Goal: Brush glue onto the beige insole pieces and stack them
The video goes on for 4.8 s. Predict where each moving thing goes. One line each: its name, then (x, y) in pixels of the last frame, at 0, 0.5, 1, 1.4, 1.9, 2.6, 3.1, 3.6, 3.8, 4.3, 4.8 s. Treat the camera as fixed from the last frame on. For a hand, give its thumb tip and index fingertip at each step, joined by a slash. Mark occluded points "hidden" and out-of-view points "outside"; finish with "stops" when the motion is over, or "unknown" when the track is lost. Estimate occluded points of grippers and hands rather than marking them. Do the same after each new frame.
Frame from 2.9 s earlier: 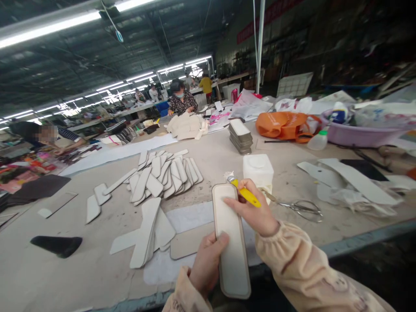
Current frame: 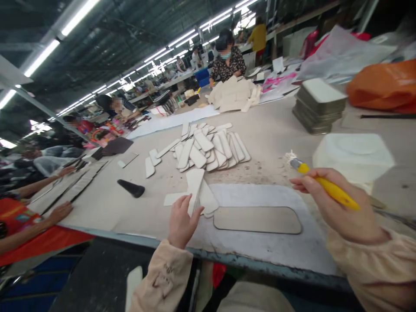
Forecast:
yellow-handled glue brush: (325, 185) (327, 195) (338, 195) (347, 195) (349, 189) (332, 202) (254, 224) (320, 223) (323, 230) (290, 235) (316, 227)
thin off-white insole piece: hidden hidden (188, 194) (178, 198) (188, 191) (268, 223) (265, 215) (256, 226) (261, 223) (253, 225) (255, 220)
left hand: (201, 209)/(195, 199) (189, 211)/(184, 204) (185, 209)/(177, 202) (177, 209)/(175, 211) (178, 202)/(176, 203) (230, 225)/(234, 219) (231, 240)/(236, 238) stops
right hand: (301, 181)/(304, 177) (300, 194)/(307, 186) (313, 196)/(319, 188) (320, 195)/(324, 185) (324, 193)/(328, 185) (331, 197)/(306, 193) (252, 216)/(254, 225) (311, 212)/(313, 223) (308, 223)/(312, 224) (281, 231)/(278, 226) (305, 220)/(302, 222)

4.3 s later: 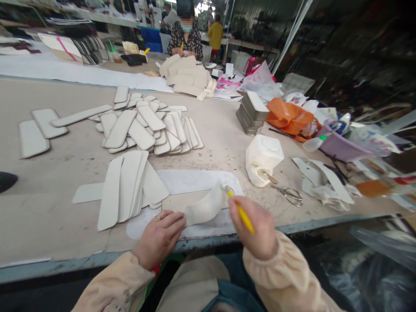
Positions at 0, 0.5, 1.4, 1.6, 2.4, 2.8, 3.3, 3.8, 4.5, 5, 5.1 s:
yellow-handled glue brush: (239, 210) (255, 200) (249, 197) (225, 204) (268, 193) (290, 179) (283, 177) (287, 182) (237, 195) (200, 204) (196, 205)
thin off-white insole piece: (205, 208) (207, 203) (201, 177) stops
left hand: (181, 227)/(187, 223) (184, 227)/(186, 224) (177, 188)/(176, 191) (168, 193)/(170, 193) (164, 224)/(173, 219) stops
right hand: (233, 208)/(230, 205) (249, 196)/(245, 199) (248, 191)/(241, 195) (225, 198)/(222, 204) (265, 186)/(262, 193) (283, 175)/(280, 177) (277, 174)/(275, 175) (280, 181)/(279, 183) unknown

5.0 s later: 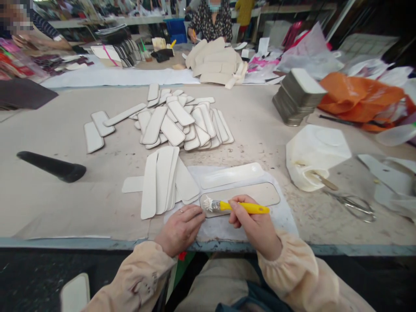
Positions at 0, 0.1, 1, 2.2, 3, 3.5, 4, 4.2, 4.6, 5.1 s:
yellow-handled glue brush: (235, 207) (231, 207) (237, 208) (255, 215) (237, 206) (308, 201) (255, 218) (304, 198) (272, 217) (365, 206)
left hand: (200, 222)/(208, 217) (200, 222)/(207, 217) (200, 221)/(207, 217) (199, 221)/(207, 218) (200, 220)/(208, 217) (199, 220)/(207, 217) (199, 221)/(206, 218) (199, 220)/(206, 217) (201, 217)/(205, 213) (208, 187)/(204, 191)
right hand: (233, 202)/(230, 205) (231, 202)/(228, 205) (237, 203)/(234, 208) (244, 213)/(239, 212) (238, 202)/(233, 205) (303, 192)/(295, 196) (252, 213)/(247, 212) (295, 193)/(287, 194) (270, 215)/(262, 214) (352, 201)/(341, 194)

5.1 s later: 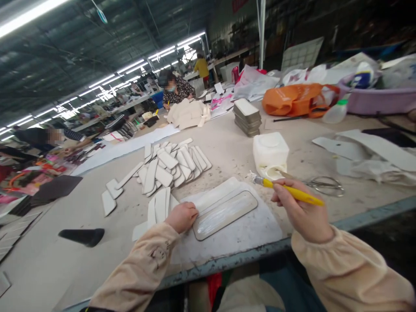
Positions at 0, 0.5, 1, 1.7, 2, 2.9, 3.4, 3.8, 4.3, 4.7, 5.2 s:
yellow-handled glue brush: (286, 189) (280, 185) (270, 188) (252, 194) (252, 194) (252, 194) (252, 194) (252, 195) (222, 218) (247, 206) (249, 206)
thin off-white insole piece: (216, 194) (221, 199) (221, 214) (221, 214) (222, 213) (223, 213) (220, 215) (220, 216) (220, 214) (218, 216) (224, 213)
left hand: (196, 213)/(195, 217) (189, 209)/(191, 212) (189, 223)/(191, 228) (195, 220)/(196, 219) (191, 224)/(192, 219) (194, 230)/(195, 224) (195, 229)/(195, 224) (196, 230)/(197, 227) (195, 230)/(197, 227) (196, 229)/(197, 228) (225, 245)/(213, 221)
right hand: (275, 189)/(273, 185) (271, 189)/(268, 181) (256, 193)/(263, 189) (250, 198)/(246, 195) (249, 199)/(246, 194) (249, 200)/(247, 194) (251, 199)/(246, 195) (251, 199)/(246, 195) (221, 230)/(221, 224) (243, 213)/(244, 207) (243, 213)/(245, 207)

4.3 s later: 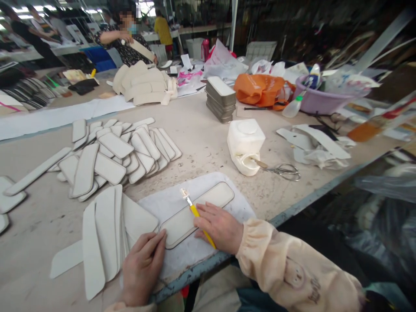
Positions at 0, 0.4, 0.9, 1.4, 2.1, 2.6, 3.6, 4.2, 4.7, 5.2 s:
yellow-handled glue brush: (198, 218) (225, 200) (227, 199) (208, 213) (233, 196) (244, 194) (268, 194) (261, 188) (250, 186) (256, 185)
dark-edged beige insole piece: (197, 214) (197, 214) (197, 214) (197, 214) (201, 214) (212, 222) (257, 285) (247, 288) (205, 265) (183, 119)
thin off-white insole piece: (197, 213) (192, 222) (193, 227) (194, 229) (216, 224) (230, 235) outside outside (212, 299) (182, 120)
left hand: (164, 239)/(165, 233) (165, 238)/(166, 234) (204, 249)/(187, 222) (187, 260)/(175, 232) (177, 246)/(175, 232) (188, 239)/(182, 233) (220, 290)/(217, 267) (210, 283)/(215, 267) (177, 254)/(188, 241) (176, 120)/(176, 120)
right hand: (198, 232)/(198, 224) (221, 207)/(222, 201) (221, 207)/(223, 200) (203, 229)/(204, 219) (229, 205)/(228, 202) (236, 202)/(236, 196) (252, 200)/(260, 195) (244, 194)/(252, 191) (236, 191)/(244, 188) (241, 186)/(249, 187)

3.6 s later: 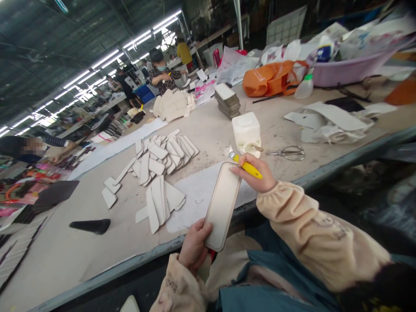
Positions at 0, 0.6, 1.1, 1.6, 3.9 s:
yellow-handled glue brush: (246, 166) (241, 162) (235, 163) (238, 161) (340, 139)
dark-edged beige insole piece: (222, 206) (209, 200) (186, 185) (193, 126) (240, 108)
thin off-white insole piece: (222, 206) (208, 200) (181, 182) (194, 126) (240, 108)
left hand: (214, 223)/(218, 217) (210, 220)/(216, 217) (189, 201)/(198, 200) (189, 127)/(189, 128) (257, 195)/(255, 192)
right hand: (233, 170)/(242, 167) (228, 167)/(236, 166) (226, 167)/(231, 164) (228, 163)/(232, 162) (325, 141)/(311, 143)

